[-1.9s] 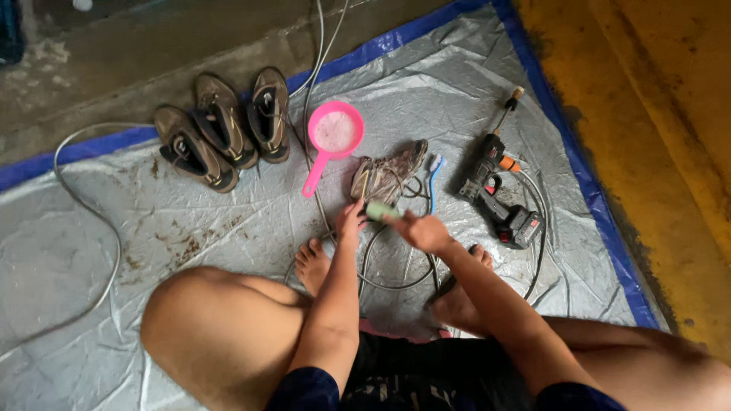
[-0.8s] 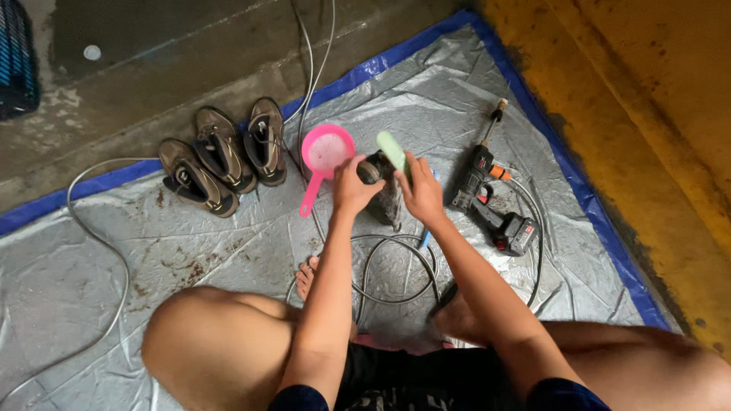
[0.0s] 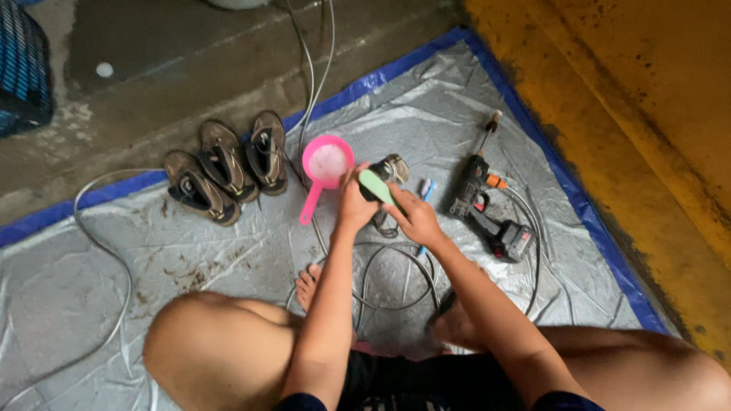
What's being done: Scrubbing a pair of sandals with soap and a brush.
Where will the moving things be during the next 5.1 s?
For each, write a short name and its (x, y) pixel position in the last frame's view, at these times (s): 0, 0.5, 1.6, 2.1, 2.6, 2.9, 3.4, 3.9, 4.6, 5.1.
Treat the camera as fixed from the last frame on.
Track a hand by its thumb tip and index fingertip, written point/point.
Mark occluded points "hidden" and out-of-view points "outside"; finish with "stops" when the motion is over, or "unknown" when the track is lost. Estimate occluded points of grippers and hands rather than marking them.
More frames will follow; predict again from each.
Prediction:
brown hiking shoe: (386, 188) (378, 186) (366, 192) (368, 191) (369, 198) (377, 190) (377, 192) (376, 207) (358, 202) (354, 203)
light green scrub brush: (377, 187) (412, 158) (339, 148) (374, 170) (377, 174) (400, 170) (408, 173) (397, 190) (375, 189) (372, 184)
left hand: (390, 202)/(374, 161) (380, 208)/(366, 170) (366, 213)/(354, 181) (388, 193)/(363, 165) (387, 202)/(364, 172) (386, 199)/(366, 169) (385, 198)/(367, 169) (378, 189)/(369, 165) (355, 182)/(336, 161) (347, 183)/(330, 157)
right hand: (379, 211)/(381, 185) (409, 169)/(416, 161) (348, 161)/(340, 148) (379, 184)/(380, 172) (384, 191)/(387, 177) (398, 184)/(408, 169) (405, 187)/(416, 173) (398, 204)/(398, 190) (375, 200)/(378, 191) (371, 197)/(375, 183)

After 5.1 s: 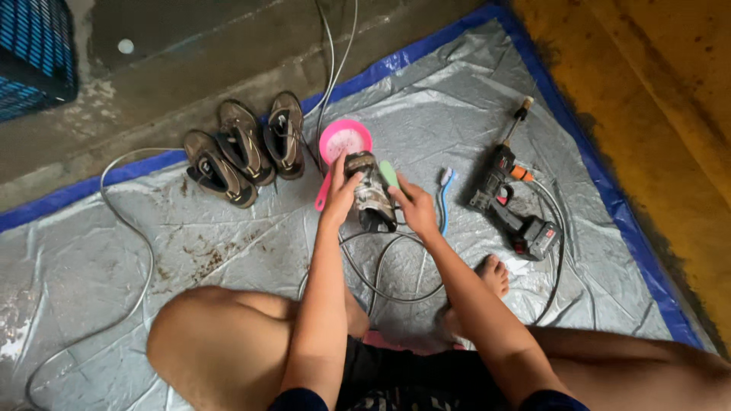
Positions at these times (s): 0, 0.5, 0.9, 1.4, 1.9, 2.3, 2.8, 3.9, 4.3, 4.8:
brown hiking shoe: (370, 193) (366, 197) (367, 207) (374, 210) (362, 200) (361, 195) (360, 193) (370, 188) (370, 190) (365, 198)
light green scrub brush: (389, 175) (382, 162) (363, 170) (372, 167) (376, 195) (376, 199) (371, 206) (390, 196) (358, 214) (377, 185)
left hand: (363, 173)/(346, 144) (360, 179)/(357, 150) (364, 179)/(359, 155) (369, 184)/(364, 158) (363, 172)/(338, 155) (365, 168)/(342, 145) (362, 168)/(335, 150) (351, 174)/(326, 167) (340, 177)/(326, 175) (345, 180)/(331, 179)
right hand: (387, 188)/(392, 174) (381, 175)/(387, 159) (366, 184)/(366, 168) (379, 185)/(380, 168) (379, 212)/(382, 194) (377, 215)/(381, 199) (374, 225)/(379, 206) (387, 205)/(396, 193) (358, 229)/(359, 209) (377, 198)/(382, 184)

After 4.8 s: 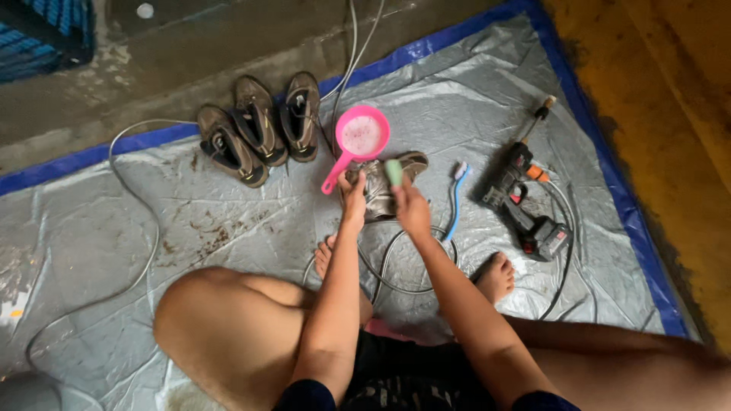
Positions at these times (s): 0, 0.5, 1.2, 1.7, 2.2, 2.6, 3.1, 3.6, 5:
light green scrub brush: (394, 174) (413, 167) (392, 170) (413, 167) (407, 172) (421, 170) (401, 171) (387, 181) (399, 205)
left hand: (362, 166)/(346, 164) (371, 171)/(351, 164) (377, 167)/(350, 159) (387, 180)/(352, 176) (385, 180)/(353, 178) (387, 180)/(354, 177) (371, 168)/(351, 178) (377, 160)/(361, 167) (356, 178)/(339, 200)
right hand: (393, 187)/(399, 173) (410, 175)/(419, 164) (390, 184)/(395, 166) (411, 177)/(416, 167) (407, 183)/(411, 173) (419, 180)/(425, 171) (402, 185)/(407, 171) (387, 197)/(394, 179) (401, 220)/(399, 199)

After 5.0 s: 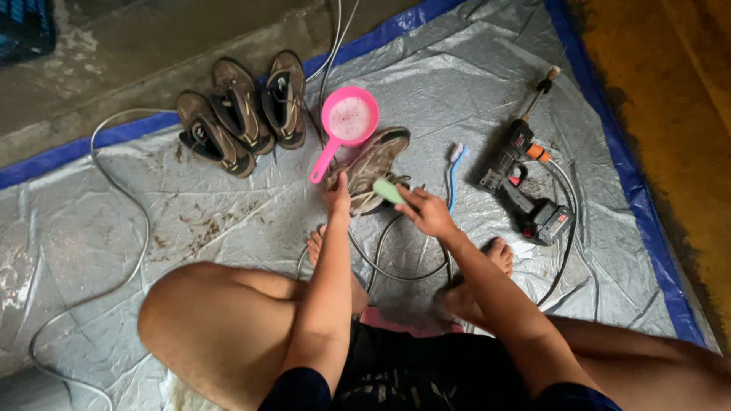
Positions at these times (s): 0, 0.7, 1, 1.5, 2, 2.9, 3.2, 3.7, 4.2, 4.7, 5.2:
brown hiking shoe: (371, 169) (375, 166) (375, 169) (390, 165) (393, 165) (393, 155) (388, 172) (387, 169) (390, 167) (397, 160) (386, 154)
light green scrub brush: (389, 193) (385, 183) (384, 192) (407, 172) (424, 151) (380, 165) (374, 123) (352, 122) (419, 125) (386, 151) (404, 143)
left hand: (345, 165)/(330, 188) (369, 187)/(341, 167) (396, 222)/(341, 172) (400, 218)/(360, 164) (386, 211)/(356, 164) (390, 208)/(356, 161) (392, 214)/(358, 160) (399, 209)/(357, 156) (393, 211)/(358, 161) (393, 214)/(361, 162) (388, 202)/(354, 155)
right hand: (392, 209)/(389, 187) (391, 200)/(389, 180) (391, 208)/(388, 191) (412, 191)/(412, 169) (425, 169)/(429, 146) (387, 179)/(379, 161) (371, 141)/(376, 121) (350, 133)/(366, 133) (419, 146)/(421, 128) (394, 176)/(395, 166) (404, 164)/(398, 145)

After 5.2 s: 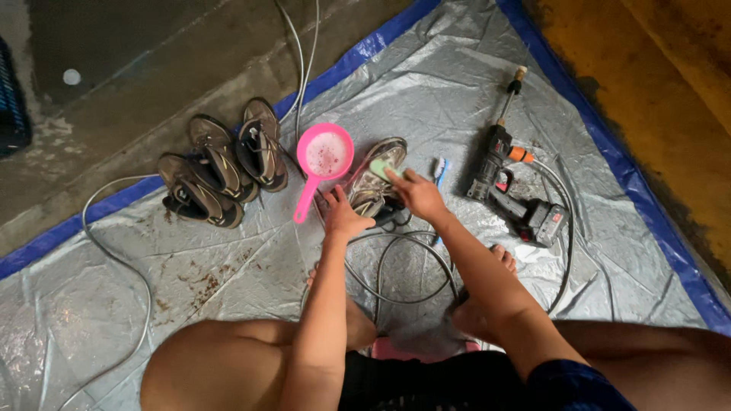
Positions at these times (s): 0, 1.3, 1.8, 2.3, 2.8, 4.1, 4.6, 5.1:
brown hiking shoe: (370, 183) (380, 196) (381, 197) (389, 207) (407, 225) (383, 207) (382, 227) (377, 216)
light green scrub brush: (384, 170) (396, 186) (404, 190) (420, 166) (428, 169) (391, 161) (369, 188) (381, 180)
left hand: (380, 230)/(338, 188) (372, 224)/(359, 227) (372, 222)/(360, 213) (400, 242)/(388, 215) (414, 231)/(411, 215) (383, 203)/(370, 165) (393, 197)/(377, 176) (386, 201)/(375, 170)
right hand: (388, 190)/(379, 173) (390, 208)/(393, 182) (392, 210)/(403, 185) (412, 172)/(417, 162) (429, 182)/(427, 166) (388, 181)/(388, 158) (371, 201)/(368, 185) (385, 194)/(379, 176)

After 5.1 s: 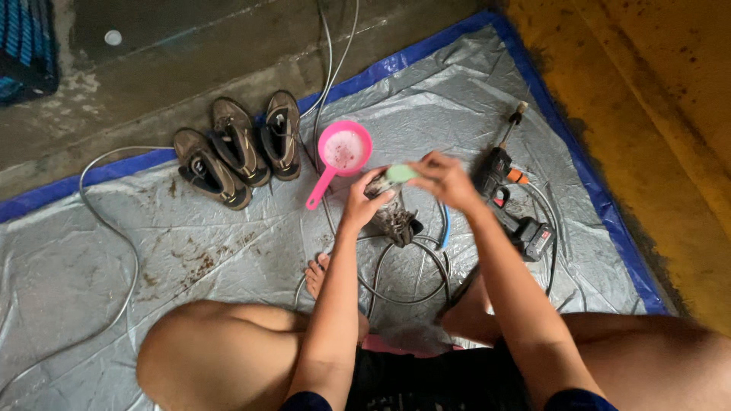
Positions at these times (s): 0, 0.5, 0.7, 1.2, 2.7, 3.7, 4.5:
light green scrub brush: (402, 174) (381, 173) (383, 171) (373, 177) (385, 174) (386, 169) (377, 182)
left hand: (401, 195)/(395, 166) (390, 192)/(385, 165) (388, 191)/(381, 164) (388, 192)/(383, 167) (381, 193)/(377, 166) (381, 194)/(376, 170) (392, 196)/(384, 169)
right hand: (403, 187)/(401, 170) (385, 188)/(384, 170) (384, 185)/(383, 168) (378, 192)/(374, 174) (384, 189)/(386, 168) (386, 183)/(381, 164) (384, 197)/(377, 179)

